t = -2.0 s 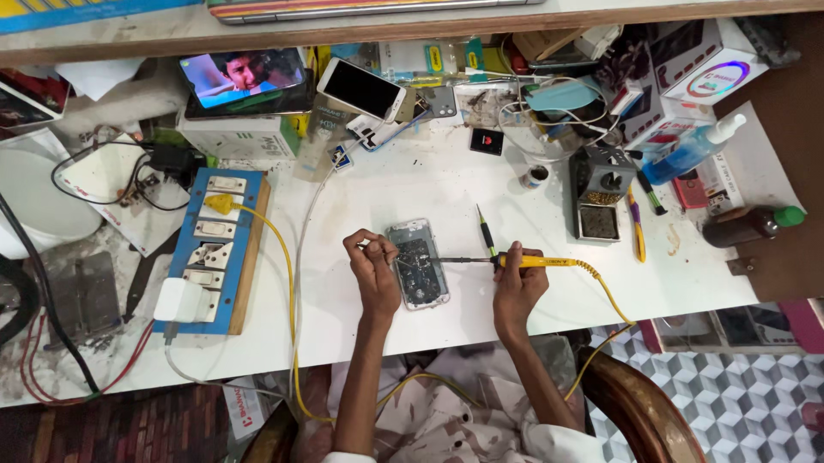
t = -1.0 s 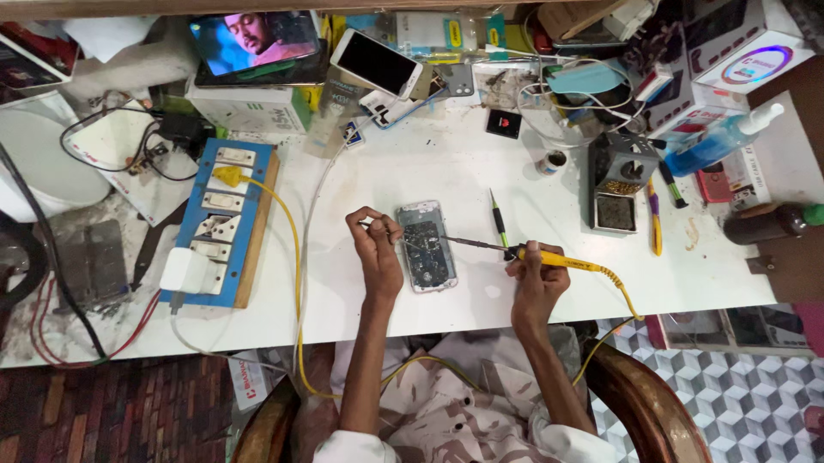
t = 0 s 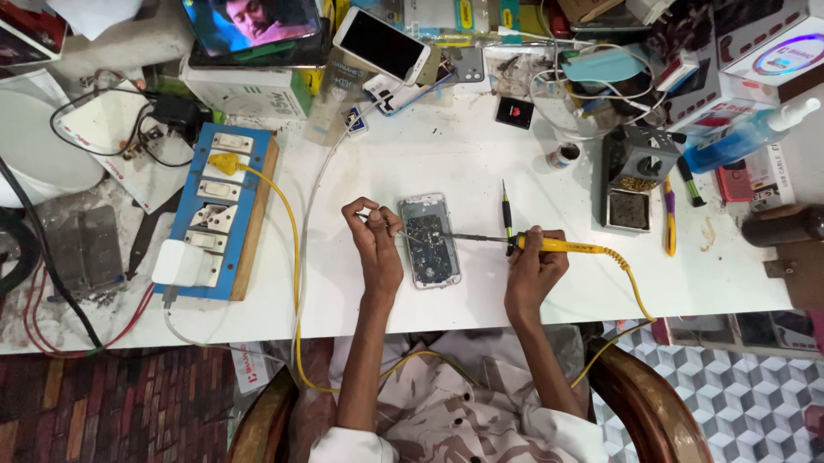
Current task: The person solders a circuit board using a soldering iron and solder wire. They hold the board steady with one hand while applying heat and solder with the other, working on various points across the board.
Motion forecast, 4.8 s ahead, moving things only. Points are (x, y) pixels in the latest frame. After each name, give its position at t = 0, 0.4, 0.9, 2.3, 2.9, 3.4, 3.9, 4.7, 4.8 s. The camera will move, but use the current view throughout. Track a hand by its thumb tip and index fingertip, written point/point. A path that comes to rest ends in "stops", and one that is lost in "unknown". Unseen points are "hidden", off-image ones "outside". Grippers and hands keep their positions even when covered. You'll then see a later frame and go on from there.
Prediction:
yellow soldering iron: (532, 242) (532, 245) (534, 245) (530, 243) (534, 249) (532, 260) (542, 253) stops
right hand: (536, 226)/(527, 240) (537, 227)/(529, 243) (538, 229)/(530, 244) (533, 228)/(524, 242) (539, 234)/(531, 245) (536, 244)/(530, 260) (546, 235)/(537, 249) stops

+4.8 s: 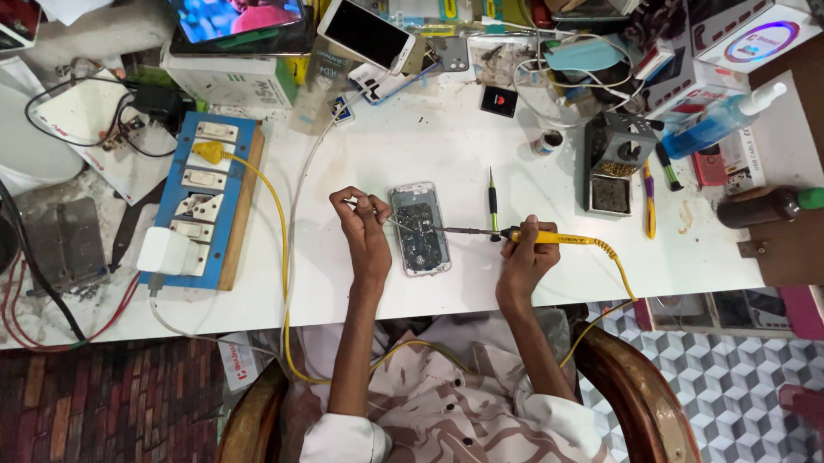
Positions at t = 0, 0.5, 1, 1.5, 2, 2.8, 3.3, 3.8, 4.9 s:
yellow soldering iron: (528, 235) (526, 236) (524, 239) (518, 245) (519, 235) (506, 251) (508, 247) (513, 251) (504, 262)
right hand: (532, 218)/(525, 234) (534, 217)/(525, 234) (529, 221)/(522, 236) (520, 228)/(518, 244) (520, 219)/(517, 236) (507, 233)/(506, 247) (512, 230)/(503, 244) (519, 234)/(511, 245) (506, 246)/(503, 258)

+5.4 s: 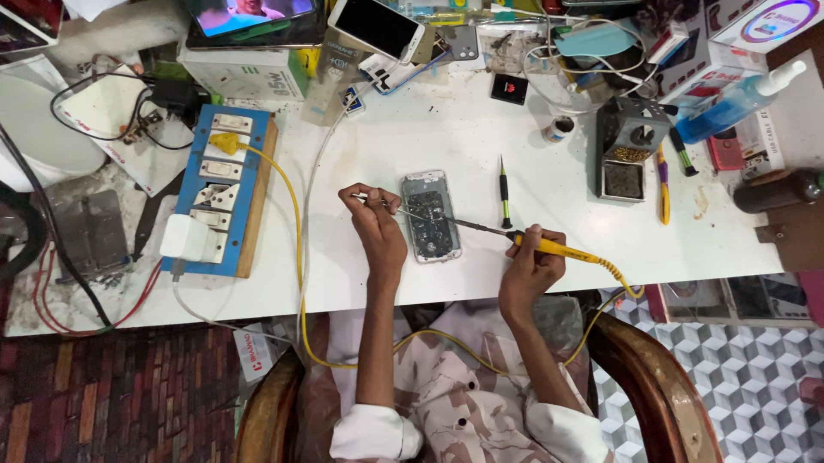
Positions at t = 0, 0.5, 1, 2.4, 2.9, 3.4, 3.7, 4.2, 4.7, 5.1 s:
yellow soldering iron: (530, 242) (529, 240) (530, 233) (533, 231) (533, 229) (534, 232) (534, 231) (534, 229) (539, 231) (540, 228)

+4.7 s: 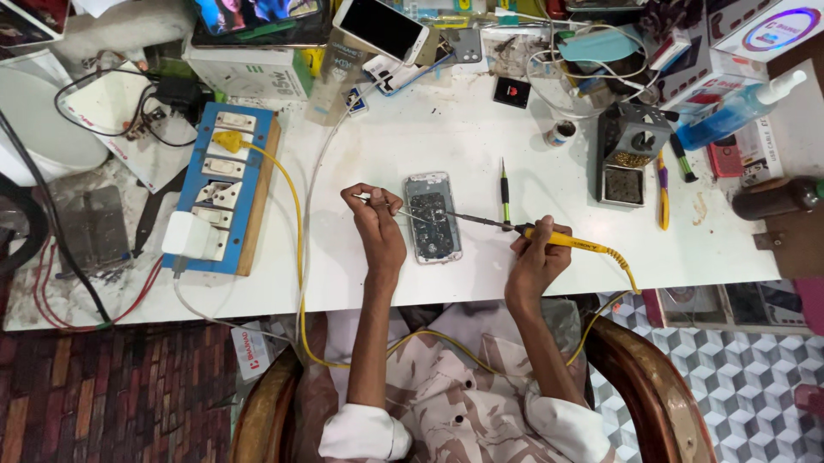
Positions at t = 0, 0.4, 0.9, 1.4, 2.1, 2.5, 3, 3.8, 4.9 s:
silver solder wire: (395, 210) (396, 208) (397, 209) (394, 208) (420, 199) (425, 192) (411, 199) (401, 197) (412, 197)
left hand: (374, 188)/(376, 194) (375, 188)/(377, 194) (380, 189)/(378, 194) (370, 189)/(372, 188) (390, 179)/(399, 180) (396, 167)/(406, 169) (394, 176)/(391, 166) (384, 180)/(378, 173) (401, 179)/(397, 177)

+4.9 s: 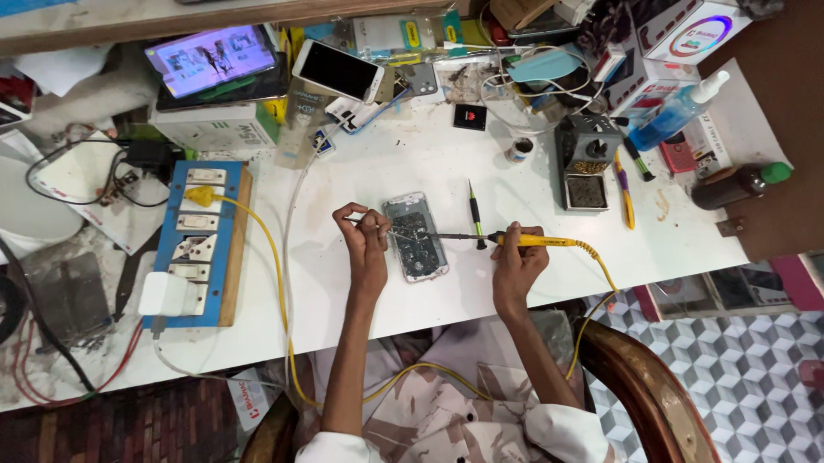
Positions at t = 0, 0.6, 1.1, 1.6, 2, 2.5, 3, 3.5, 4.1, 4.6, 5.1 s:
silver solder wire: (382, 229) hidden hidden hidden (416, 237) (387, 208) (385, 221) (382, 219) (400, 219) (380, 220) (384, 221)
left hand: (369, 213)/(366, 212) (480, 359)/(495, 340) (664, 416)/(672, 403) (633, 388)/(631, 374) (404, 226)/(366, 202) (363, 194)/(363, 179) (362, 199)/(369, 188) (365, 203)/(368, 193) (375, 201)/(383, 190) (363, 206)/(355, 190) (367, 209)/(366, 200)

